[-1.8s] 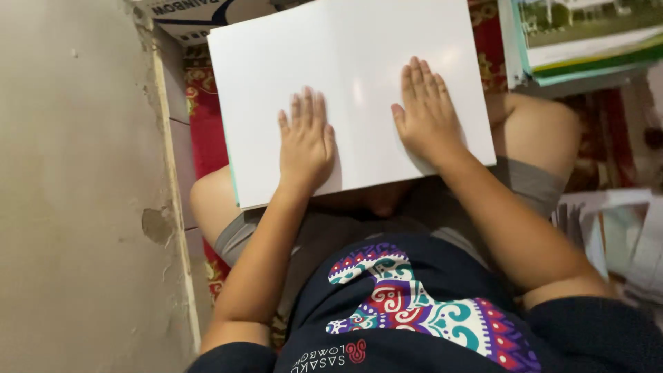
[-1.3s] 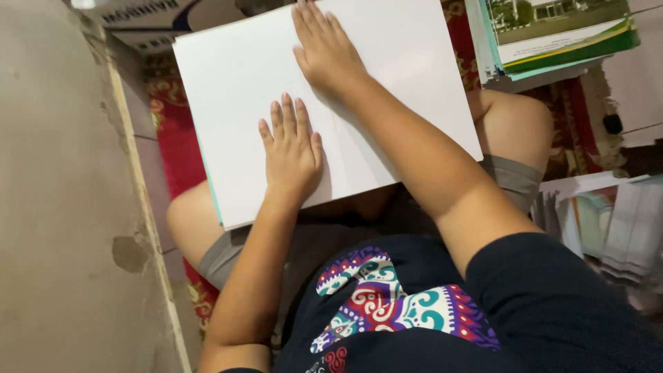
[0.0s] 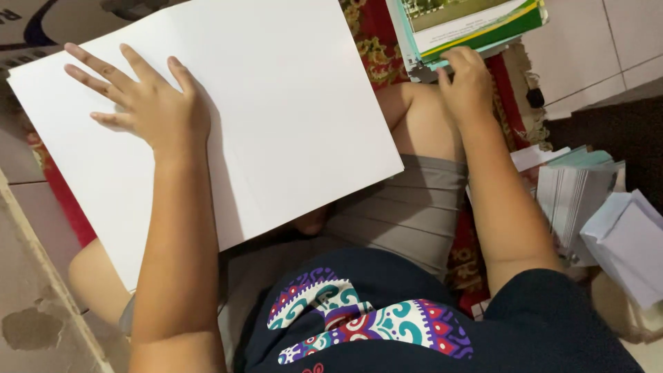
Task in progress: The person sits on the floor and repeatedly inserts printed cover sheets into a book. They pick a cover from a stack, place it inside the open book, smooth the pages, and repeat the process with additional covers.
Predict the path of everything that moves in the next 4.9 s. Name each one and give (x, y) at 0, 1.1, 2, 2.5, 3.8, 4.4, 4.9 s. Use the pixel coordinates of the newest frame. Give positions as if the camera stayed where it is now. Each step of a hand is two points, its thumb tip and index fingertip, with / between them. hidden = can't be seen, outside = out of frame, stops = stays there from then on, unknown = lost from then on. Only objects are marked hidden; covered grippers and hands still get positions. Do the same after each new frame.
folded cover with building photo: (468, 15) (259, 68) (277, 111) (286, 109) (292, 117) (290, 103) (278, 97)
left hand: (169, 62)/(121, 48) (159, 62)/(136, 42) (223, 96)/(202, 76) unknown
right hand: (441, 68)/(443, 55) (310, 139)/(306, 130) (334, 93)/(359, 52) (305, 119)/(307, 72) (312, 118)/(312, 74) (311, 121)/(312, 75) (248, 66)/(233, 18)

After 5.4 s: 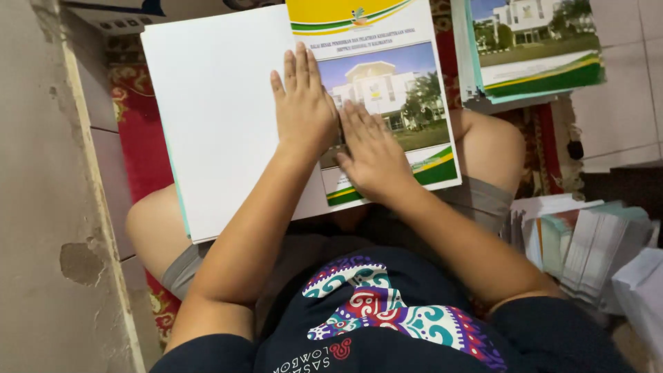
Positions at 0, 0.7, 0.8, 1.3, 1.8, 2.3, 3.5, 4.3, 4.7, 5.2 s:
folded cover with building photo: (371, 91) (371, 94) (373, 93) (378, 96) (390, 94) (393, 91) (311, 108) (311, 101) (314, 101) (316, 106)
left hand: (324, 94)/(308, 54) (326, 150)/(321, 112) (328, 154)/(324, 114) (328, 151)/(316, 107) (325, 150)/(314, 107) (323, 147)/(313, 105) (292, 107)/(276, 72) (289, 104)/(274, 68) (289, 105)/(274, 69) (281, 41)/(270, 4)
right hand: (345, 148)/(354, 99) (443, 150)/(451, 126) (442, 152)/(454, 125) (444, 156)/(457, 126) (461, 172)/(470, 145) (483, 130)/(456, 114) (318, 166)/(311, 126) (308, 136)/(301, 96) (279, 38)/outside (356, 214)/(338, 174)

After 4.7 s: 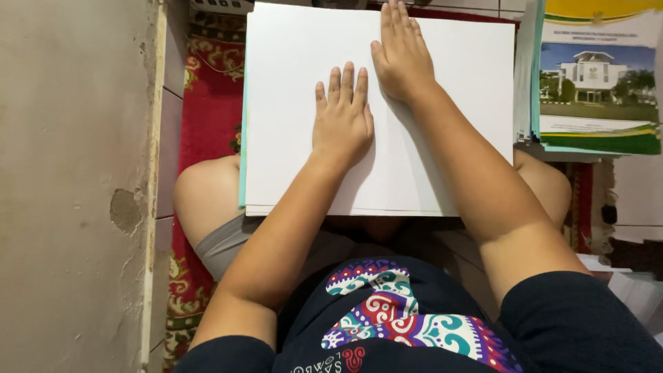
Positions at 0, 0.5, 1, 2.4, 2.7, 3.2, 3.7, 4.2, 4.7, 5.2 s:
folded cover with building photo: (598, 73) (598, 73) (598, 73) (598, 73) (598, 73) (600, 95) (599, 93) (509, 94) (458, 94) (448, 120)
left hand: (366, 108)/(363, 73) (376, 50)/(376, 15) (388, 45)/(384, 14) (430, 72)/(423, 39) (441, 114)/(436, 77) (423, 113)/(422, 74) (419, 113)/(420, 73) (421, 91)/(413, 65) (395, 116)/(418, 71) (419, 79)/(419, 36)
right hand: (377, 47)/(386, 10) (409, 223)/(404, 181) (418, 225)/(417, 179) (449, 151)/(460, 119) (451, 152)/(461, 119) (534, 141)/(552, 134) (585, 120)/(586, 126) (474, 187)/(468, 182) (538, 148)/(544, 131) (457, 143)/(468, 114)

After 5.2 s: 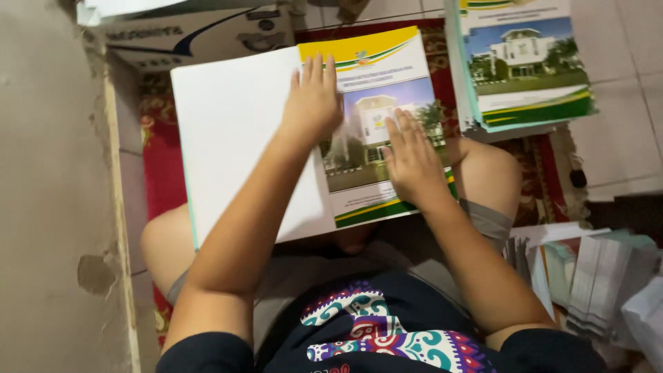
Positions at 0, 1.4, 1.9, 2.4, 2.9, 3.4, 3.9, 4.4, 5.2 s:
folded cover with building photo: (378, 126) (371, 123) (375, 126) (371, 127) (374, 127) (379, 127) (374, 131) (366, 140) (353, 140)
left hand: (340, 96)/(328, 58) (327, 94)/(308, 65) (322, 93)/(306, 65) (325, 93)/(308, 67) (324, 96)/(308, 66) (341, 30)/(321, 5) (357, 194)/(354, 159) (330, 179)/(317, 128) (328, 178)/(314, 127)
right hand: (382, 149)/(386, 120) (348, 102)/(342, 70) (402, 103)/(418, 74) (340, 89)/(344, 54) (406, 82)/(432, 61) (407, 84)/(433, 63) (406, 79)/(431, 59) (428, 169)/(447, 145) (431, 169)/(429, 135)

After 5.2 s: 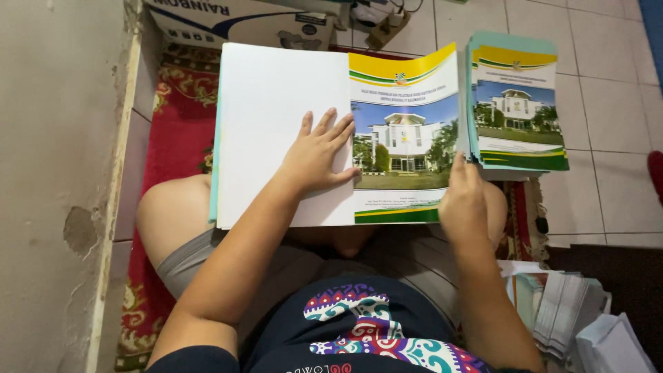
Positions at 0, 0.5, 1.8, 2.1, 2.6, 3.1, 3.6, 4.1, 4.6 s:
folded cover with building photo: (404, 140) (404, 136) (344, 144) (339, 142) (344, 142) (344, 142) (348, 144) (346, 141) (338, 143)
left hand: (359, 175)/(354, 125) (360, 171)/(355, 125) (347, 124)/(344, 94) (344, 117)/(334, 84) (337, 110)/(327, 82) (335, 109)/(324, 82) (329, 104)/(313, 77) (367, 181)/(361, 150) (335, 34)/(321, 4)
right hand: (453, 184)/(458, 153) (480, 175)/(450, 148) (348, 179)/(345, 147) (347, 124)/(349, 92) (346, 135)/(348, 104) (334, 88)/(340, 61) (398, 87)/(421, 65) (406, 115)/(430, 94) (408, 109)/(434, 88)

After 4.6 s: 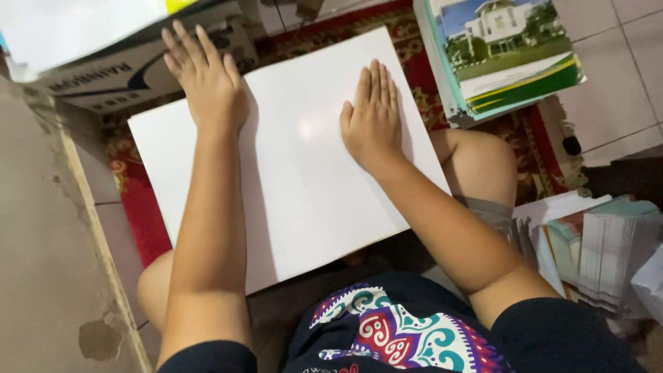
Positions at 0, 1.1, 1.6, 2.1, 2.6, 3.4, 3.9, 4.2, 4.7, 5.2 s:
folded cover with building photo: (504, 33) (504, 33) (504, 33) (504, 33) (508, 51) (505, 24) (373, 131) (377, 124) (385, 124) (368, 124)
left hand: (227, 54)/(197, 26) (212, 237)/(179, 215) (273, 256)/(258, 232) (312, 98)/(307, 72) (304, 92)/(293, 68) (299, 100)/(287, 78) (258, 93)/(262, 74) (270, 98)/(272, 80) (294, 149)/(293, 125) (300, 159)/(286, 125)
right hand: (347, 103)/(367, 66) (273, 100)/(287, 58) (476, 179)/(486, 153) (473, 164)/(505, 145) (477, 97)/(481, 91) (510, 69)/(508, 76) (406, 234)/(407, 191) (466, 147)/(465, 132) (477, 145)/(468, 123) (457, 167)/(447, 145)

